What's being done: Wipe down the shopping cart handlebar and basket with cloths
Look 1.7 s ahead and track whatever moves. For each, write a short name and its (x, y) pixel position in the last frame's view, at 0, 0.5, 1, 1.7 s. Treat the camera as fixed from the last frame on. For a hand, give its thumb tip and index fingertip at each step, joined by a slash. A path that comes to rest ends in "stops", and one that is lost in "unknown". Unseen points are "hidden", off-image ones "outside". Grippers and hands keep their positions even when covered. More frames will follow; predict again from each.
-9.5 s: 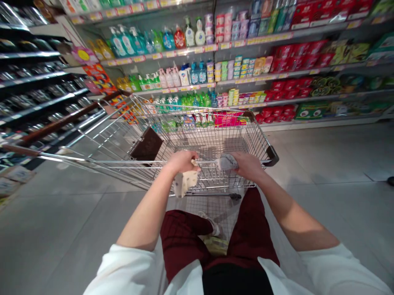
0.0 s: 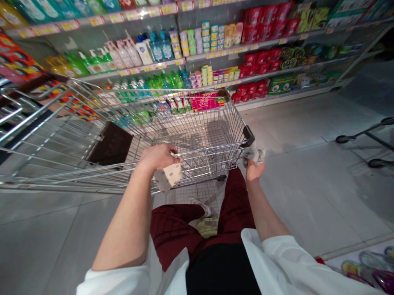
gray cloth: (253, 154) (246, 158) (178, 108) (164, 148)
left hand: (182, 160)/(175, 154) (182, 160)/(176, 154) (182, 160)/(176, 153) (168, 189)/(156, 177)
right hand: (246, 159)/(251, 152) (242, 163)/(247, 156) (180, 126)/(179, 112) (167, 146)/(166, 145)

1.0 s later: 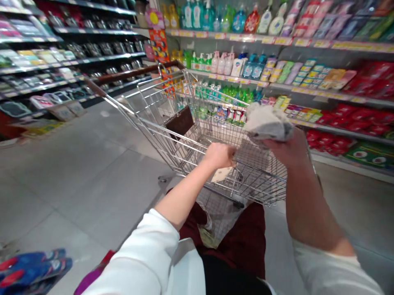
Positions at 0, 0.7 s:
cream polka-dot cloth: (222, 173) (207, 172)
gray cloth: (267, 123) (219, 146)
left hand: (235, 164)/(232, 155) (204, 179)/(202, 164)
right hand: (257, 137)/(263, 125) (222, 145)/(222, 144)

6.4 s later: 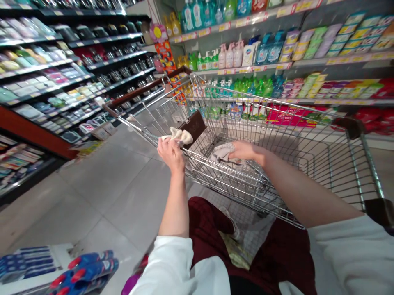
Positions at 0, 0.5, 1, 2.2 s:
cream polka-dot cloth: (177, 138) (194, 157) (154, 151) hidden
left hand: (175, 141)/(181, 141) (211, 154)/(208, 156) (157, 125)/(154, 137) unknown

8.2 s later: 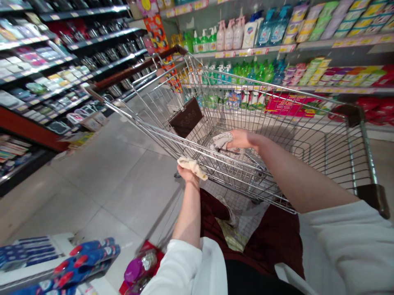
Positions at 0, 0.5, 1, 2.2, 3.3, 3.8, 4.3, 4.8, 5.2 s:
metal wire shopping cart: (240, 131) (240, 131) (240, 131) (240, 131) (240, 131) (240, 131) (253, 126) (243, 121) (256, 122)
cream polka-dot cloth: (193, 167) (191, 165) (172, 144) (224, 158) (215, 153) (217, 153) (206, 143) (192, 129) (217, 162)
gray cloth: (222, 141) (223, 140) (221, 141) hidden (332, 192) (352, 160) (329, 171) (275, 190) (250, 179)
left hand: (183, 160)/(185, 162) (187, 158)/(184, 159) (166, 138)/(160, 137) (234, 143)/(231, 141) (234, 143)/(226, 143) (235, 143)/(225, 143) (221, 132)/(213, 133) (201, 116)/(199, 116) (227, 149)/(223, 149)

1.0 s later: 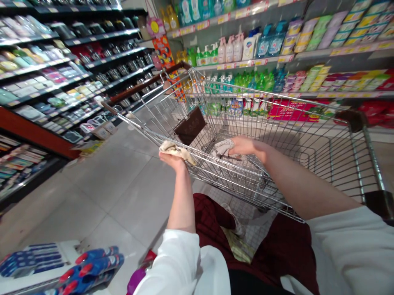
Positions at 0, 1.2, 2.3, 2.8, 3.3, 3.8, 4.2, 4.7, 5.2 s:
metal wire shopping cart: (241, 139) (241, 139) (241, 139) (241, 139) (253, 133) (243, 129) (255, 130) (252, 135) (265, 133)
cream polka-dot cloth: (177, 152) (226, 165) (218, 160) (220, 160) (209, 150) (196, 137) (220, 168) (212, 175) (209, 166)
gray cloth: (223, 147) hidden (338, 198) (358, 165) (335, 177) (279, 196) (254, 185) (255, 186) (247, 190)
left hand: (171, 146)/(165, 145) (236, 150)/(233, 148) (236, 150)/(228, 149) (237, 149)/(227, 149) (223, 139)/(216, 141) (204, 125)/(202, 124) (229, 156)/(226, 155) (226, 170)/(223, 170) (236, 174)/(232, 172)

